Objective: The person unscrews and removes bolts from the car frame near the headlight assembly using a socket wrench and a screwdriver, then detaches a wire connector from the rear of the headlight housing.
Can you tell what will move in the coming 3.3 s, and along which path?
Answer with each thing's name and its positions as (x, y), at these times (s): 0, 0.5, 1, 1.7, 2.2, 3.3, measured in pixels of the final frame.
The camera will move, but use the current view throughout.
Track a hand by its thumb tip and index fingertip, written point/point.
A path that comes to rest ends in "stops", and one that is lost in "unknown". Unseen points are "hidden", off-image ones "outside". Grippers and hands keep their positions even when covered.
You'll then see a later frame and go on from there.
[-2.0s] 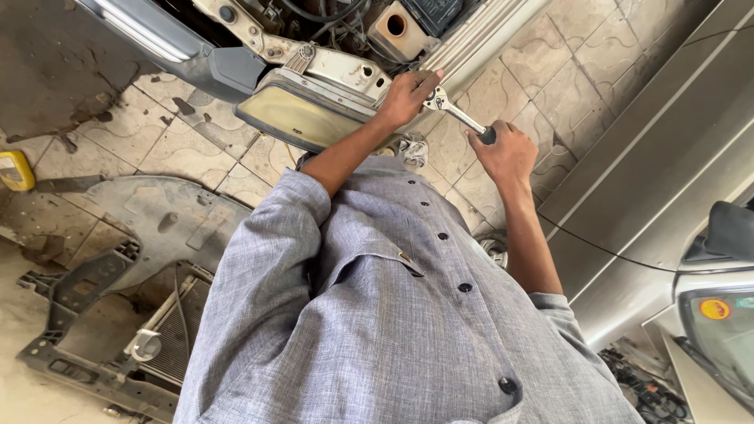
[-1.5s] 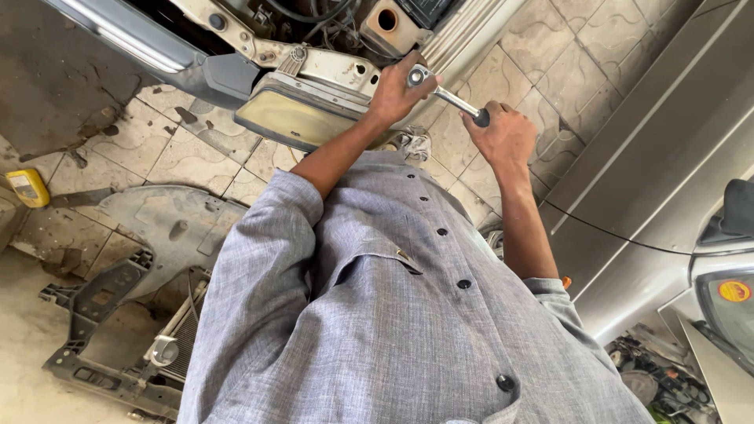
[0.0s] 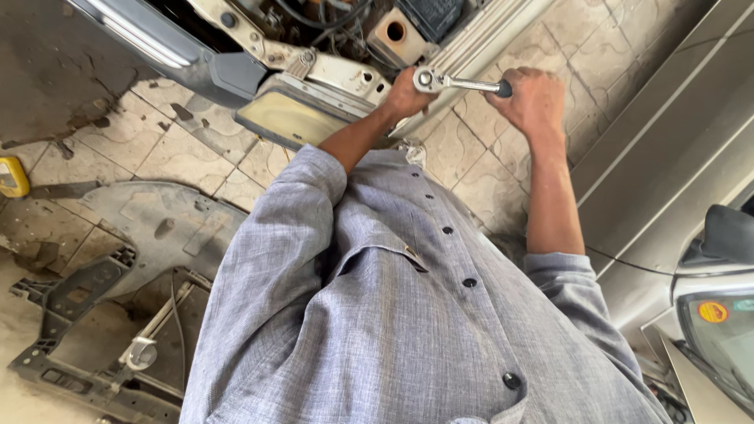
chrome ratchet socket wrench with black grip: (483, 86) (480, 107) (474, 125) (472, 137) (476, 129) (490, 84)
left hand: (439, 94)/(434, 86) (436, 108)/(436, 103) (433, 113)/(427, 110) (432, 122)/(434, 112) (433, 126)/(436, 116) (472, 119)/(464, 108)
right hand: (492, 90)/(508, 92) (488, 110)/(504, 112) (466, 130)/(500, 127) (464, 129)/(502, 129) (469, 132)/(504, 129) (484, 53)/(515, 50)

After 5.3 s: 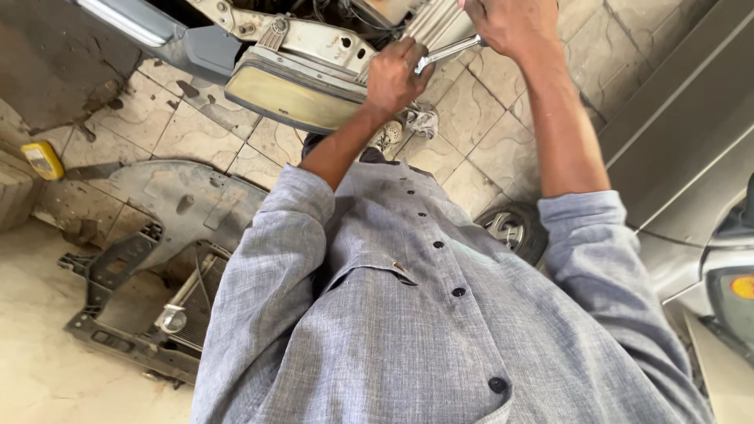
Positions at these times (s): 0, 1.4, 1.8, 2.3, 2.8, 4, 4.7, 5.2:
chrome ratchet socket wrench with black grip: (467, 44) (457, 85) (448, 102) (453, 102) (467, 96) outside outside outside
left hand: (430, 65)/(421, 57) (428, 60)/(413, 72) (430, 71)/(422, 80) (426, 77)/(430, 70) (420, 51)/(415, 38) outside outside outside
right hand: outside/(487, 6) (454, 100)/(498, 90) (445, 108)/(481, 112) (445, 108)/(481, 114) (460, 107)/(492, 108) outside outside outside

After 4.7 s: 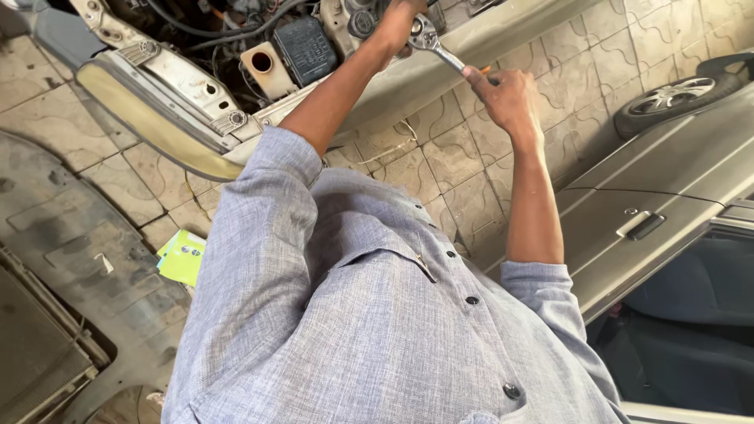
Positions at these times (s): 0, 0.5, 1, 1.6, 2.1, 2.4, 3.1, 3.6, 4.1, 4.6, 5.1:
chrome ratchet socket wrench with black grip: (456, 62) (455, 50) (441, 78) (442, 84) (442, 94) (444, 101) (431, 114) (420, 111) (446, 107) (414, 187) (371, 208)
left hand: (420, 7)/(422, 17) (404, 2)/(399, 14) unknown
right hand: (464, 69)/(488, 104) (461, 56)/(487, 59) (444, 95)/(459, 114) (451, 109)/(457, 115) (451, 119)/(453, 124) (452, 125)/(454, 131) (432, 144)/(432, 149) (420, 135)/(415, 142) (430, 142)/(438, 140) (397, 209)/(408, 207) (362, 230)/(375, 225)

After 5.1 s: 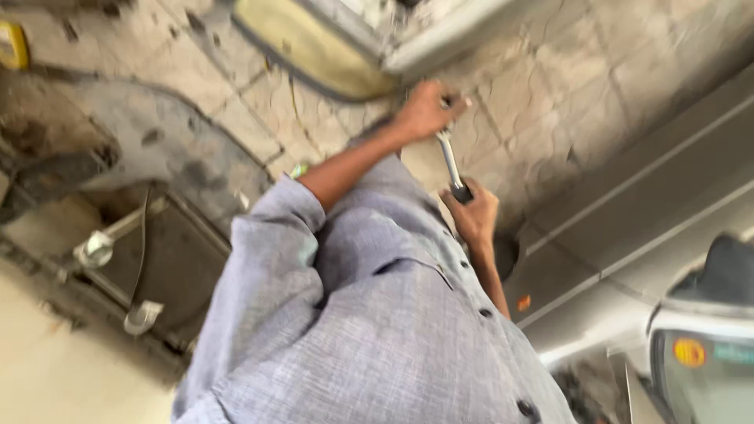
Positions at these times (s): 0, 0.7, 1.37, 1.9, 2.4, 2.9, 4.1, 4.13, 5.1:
chrome ratchet socket wrench with black grip: (452, 170) (475, 137) (502, 114) (521, 85) (524, 53) (514, 86) (470, 105) (471, 105) (530, 61)
left hand: (470, 106)/(460, 104) (463, 76)/(457, 70) (520, 43)/(499, 48) (490, 36)/(487, 37) (481, 29)/(473, 26) (488, 31)/(482, 50) (505, 59)/(477, 58) (505, 58)/(477, 57) (506, 40)/(490, 46)
right hand: (443, 194)/(457, 187) (466, 167)/(474, 165) (488, 141)/(496, 142) (521, 101)/(529, 88) (536, 63)/(536, 46) (517, 100)/(526, 74) (474, 120)/(463, 137) (472, 121)/(463, 138) unknown

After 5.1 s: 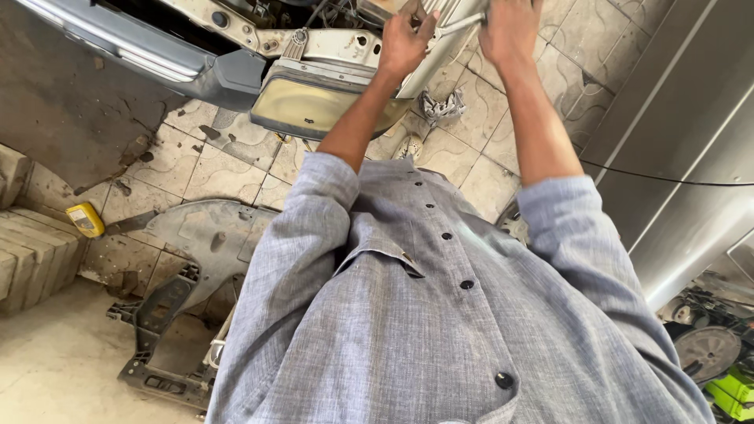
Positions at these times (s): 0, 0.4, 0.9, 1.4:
chrome ratchet socket wrench with black grip: (470, 20) (471, 44) (473, 60) (456, 82)
left hand: (434, 14)/(423, 28) (432, 19)/(421, 29) (458, 45)/(433, 53) (450, 59)/(422, 54)

